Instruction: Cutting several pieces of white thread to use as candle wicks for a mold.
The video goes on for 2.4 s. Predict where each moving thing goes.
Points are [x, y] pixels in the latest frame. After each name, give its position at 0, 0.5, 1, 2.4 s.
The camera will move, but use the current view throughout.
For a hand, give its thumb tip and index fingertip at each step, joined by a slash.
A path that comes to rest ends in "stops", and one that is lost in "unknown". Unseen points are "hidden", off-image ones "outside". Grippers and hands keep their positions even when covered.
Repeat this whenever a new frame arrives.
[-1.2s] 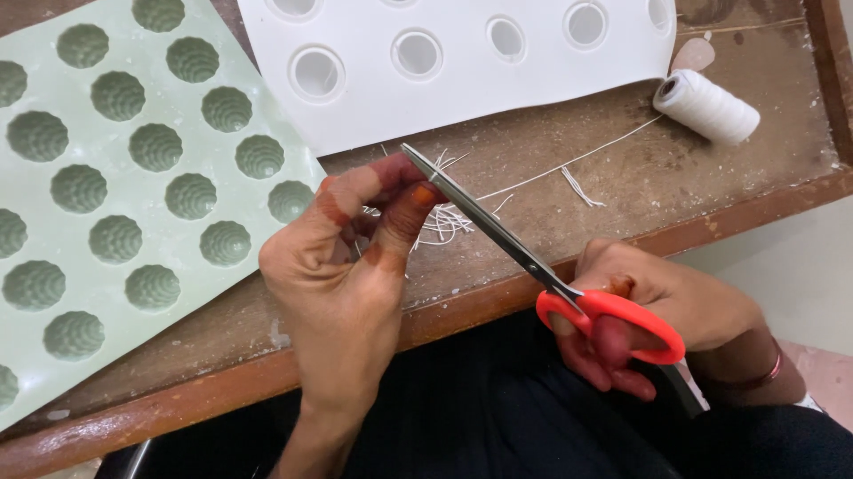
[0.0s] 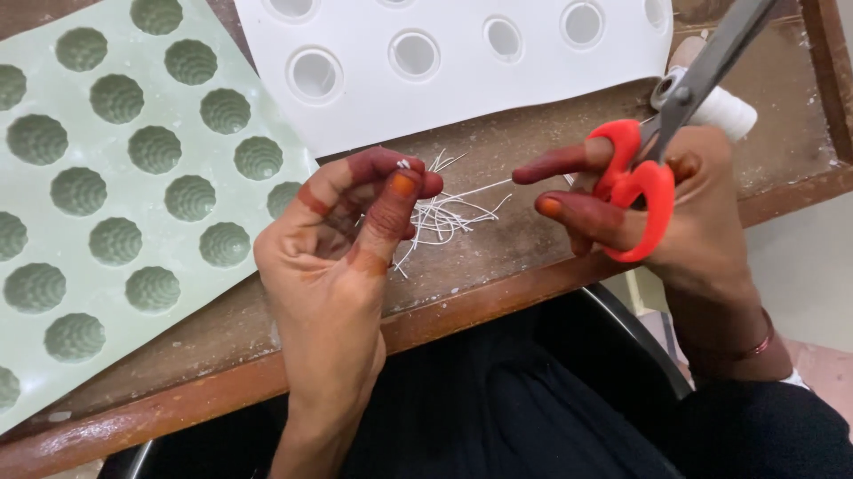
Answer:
orange-handled scissors: [660, 133] [574, 151] [614, 127] [738, 77]
long white thread from the spool: [496, 185] [469, 204] [489, 185] [501, 169]
left hand: [408, 185]/[405, 162] [405, 191]/[399, 168] [404, 199]/[383, 141] [435, 202]/[422, 182]
right hand: [555, 206]/[594, 232] [494, 213]/[483, 195] [516, 192]/[555, 217] [611, 129]/[619, 107]

